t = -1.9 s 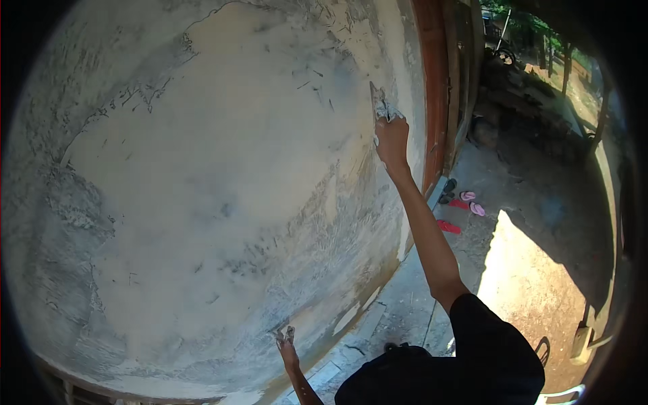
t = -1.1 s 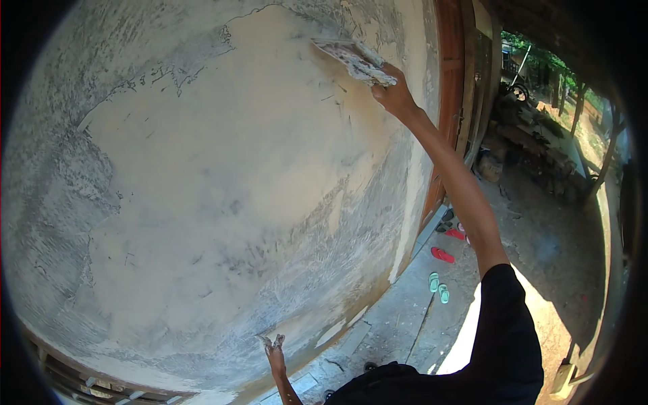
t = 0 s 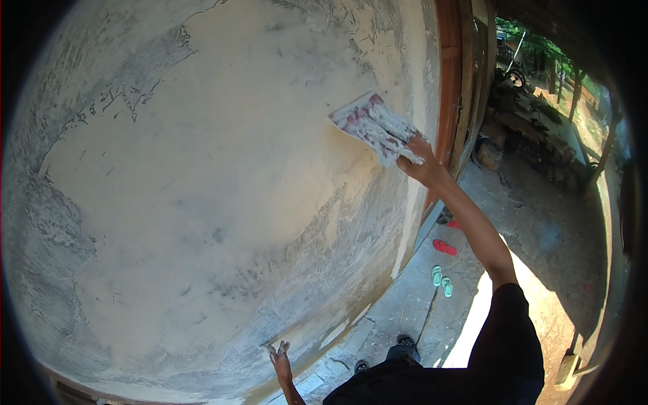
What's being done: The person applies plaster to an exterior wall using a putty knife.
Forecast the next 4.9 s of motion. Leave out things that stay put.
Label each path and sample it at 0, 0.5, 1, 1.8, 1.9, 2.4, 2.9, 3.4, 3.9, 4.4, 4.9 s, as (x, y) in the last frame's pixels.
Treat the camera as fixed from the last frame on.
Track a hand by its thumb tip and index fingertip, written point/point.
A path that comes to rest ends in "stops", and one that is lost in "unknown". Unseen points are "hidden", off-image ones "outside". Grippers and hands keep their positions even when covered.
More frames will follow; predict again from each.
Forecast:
wide plaster-covered putty knife: (375, 127) (371, 201) (344, 151) (362, 246) (360, 242) (378, 77) (394, 138) (383, 185) (377, 223) (371, 238) (401, 82)
left hand: (283, 347)/(274, 342) (319, 324)/(300, 327) (329, 308)/(327, 305) (316, 302)/(317, 298) (320, 299)/(320, 296) (324, 307)/(319, 300) (319, 303)/(313, 300) (313, 307)/(310, 306) (314, 308)/(311, 306) (319, 303)/(318, 301) (311, 307)/(310, 303)
right hand: (396, 158)/(390, 143) (394, 215)/(385, 210) (373, 178)/(361, 170) (385, 255)/(372, 256) (389, 248)/(375, 249) (396, 108)/(395, 99) (411, 165)/(406, 150) (400, 190)/(389, 178) (392, 238)/(386, 228) (386, 258)/(381, 248) (401, 108)/(400, 105)

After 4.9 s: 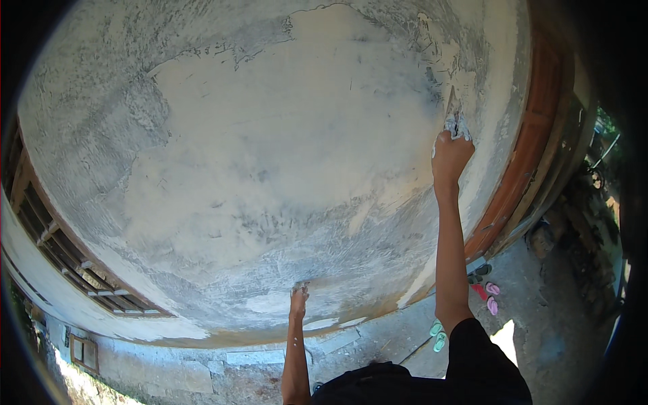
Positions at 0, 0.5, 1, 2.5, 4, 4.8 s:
wide plaster-covered putty knife: (455, 114) (282, 64) (219, 90) (188, 193) (212, 161) (317, 98)
left hand: (303, 286)/(304, 282) (290, 282)/(297, 279) (289, 282)/(296, 280) (291, 280)/(298, 276) (302, 284)/(309, 282) (290, 286)/(296, 282)
right hand: (446, 138)/(447, 136) (256, 95)/(262, 92) (210, 122)/(215, 119) (191, 227)/(190, 216) (204, 193)/(207, 181) (300, 119)/(300, 111)

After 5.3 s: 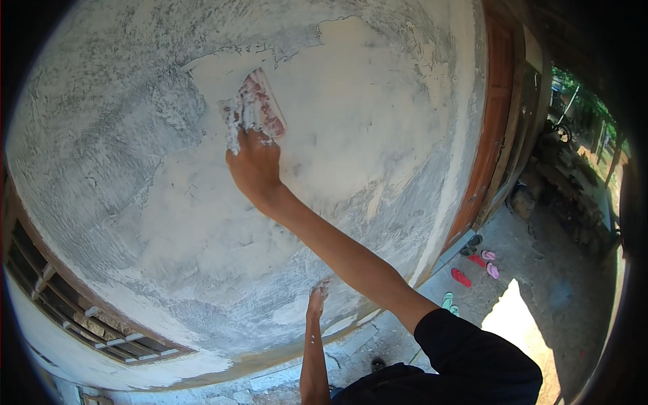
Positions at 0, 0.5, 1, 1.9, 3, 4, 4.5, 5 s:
wide plaster-covered putty knife: (254, 107) (429, 91) (451, 101) (248, 172) (369, 162) (382, 221) (369, 241) (392, 218)
left hand: (321, 285)/(324, 281) (322, 290)/(326, 284) (319, 291)/(322, 286) (322, 289)/(326, 285) (307, 294)/(313, 290) (298, 307)/(304, 302) (298, 309)/(304, 303) (298, 303)/(305, 298)
right hand: (234, 153)/(240, 137) (425, 108)/(428, 94) (445, 111)/(443, 114) (241, 216)/(243, 200) (366, 188)/(376, 181) (370, 237)/(370, 234) (349, 262)/(349, 255) (377, 245)/(382, 238)

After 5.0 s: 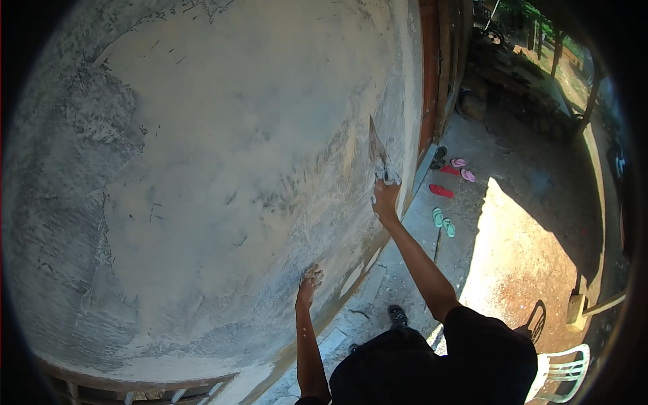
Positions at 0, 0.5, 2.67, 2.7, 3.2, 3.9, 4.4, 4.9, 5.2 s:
wide plaster-covered putty knife: (379, 152) (334, 153) (316, 179) (305, 177) (335, 188) (237, 228) (280, 184) (178, 327) (302, 154)
left hand: (313, 275)/(317, 267) (318, 278)/(321, 270) (308, 286)/(314, 280) (307, 288)/(313, 281) (302, 295)/(307, 289) (302, 294)/(306, 288) (296, 301)/(301, 295) (297, 304)/(296, 296) (276, 308)/(280, 302)
right hand: (374, 184)/(375, 175) (336, 182)/(335, 175) (307, 220)/(305, 212) (301, 219)/(298, 211) (324, 222)/(325, 205) (245, 272)/(246, 260) (267, 223)/(275, 203) (214, 350)/(201, 339) (284, 196)/(283, 183)

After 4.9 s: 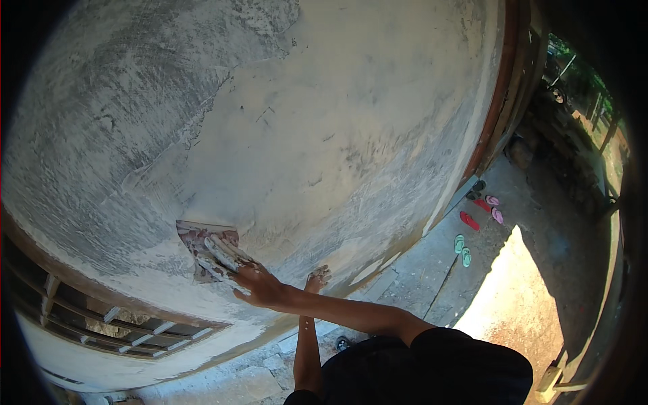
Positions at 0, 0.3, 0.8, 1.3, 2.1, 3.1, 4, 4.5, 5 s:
wide plaster-covered putty knife: (211, 249) (397, 125) (222, 238) (416, 124) (144, 271) (267, 283) (251, 311) (242, 332) (203, 396)
left hand: (319, 271)/(320, 264) (298, 269)/(303, 265) (295, 267)/(300, 262) (295, 264)/(302, 259) (290, 297)/(293, 291) (278, 312)/(282, 304) (250, 332)/(248, 322) (248, 355)/(242, 346) outside/(210, 404)
right hand: (240, 283)/(232, 267) (369, 155)/(374, 144) (261, 268)/(257, 254) (402, 144)/(408, 130) (163, 305)/(153, 293) (276, 301)/(276, 291) (281, 280)/(259, 285) (251, 298)/(234, 299) (189, 369)/(186, 371)

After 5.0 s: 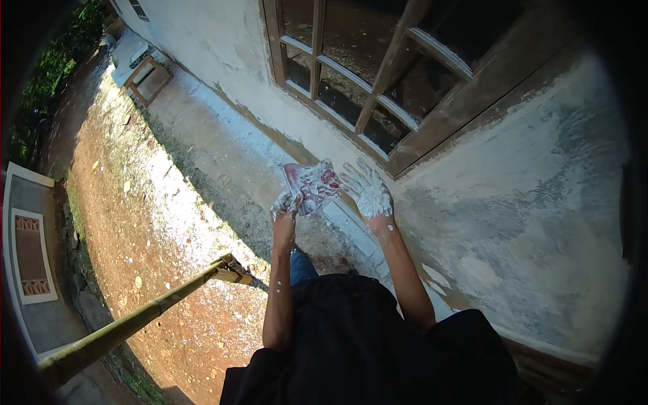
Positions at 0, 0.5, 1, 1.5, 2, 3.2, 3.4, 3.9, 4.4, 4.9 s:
wide plaster-covered putty knife: (311, 186) (222, 162) (182, 100) (151, 76) (142, 57) (138, 47) (137, 56) (139, 62) (140, 57) (140, 55)
left hand: (298, 205)/(297, 197) (210, 178)/(214, 176) (175, 111)/(176, 110) (143, 82)/(144, 83) (129, 60)/(131, 61) (128, 59)/(129, 59) (129, 64)/(130, 66) stops
right hand: (380, 175)/(360, 163) (241, 158)/(236, 141) (193, 96)/(189, 92) (160, 73)/(160, 72) (152, 57)/(152, 56) (140, 44)/(141, 44) (139, 53)/(141, 52) (141, 58)/(142, 58) (141, 53)/(143, 52) (141, 52)/(142, 52)

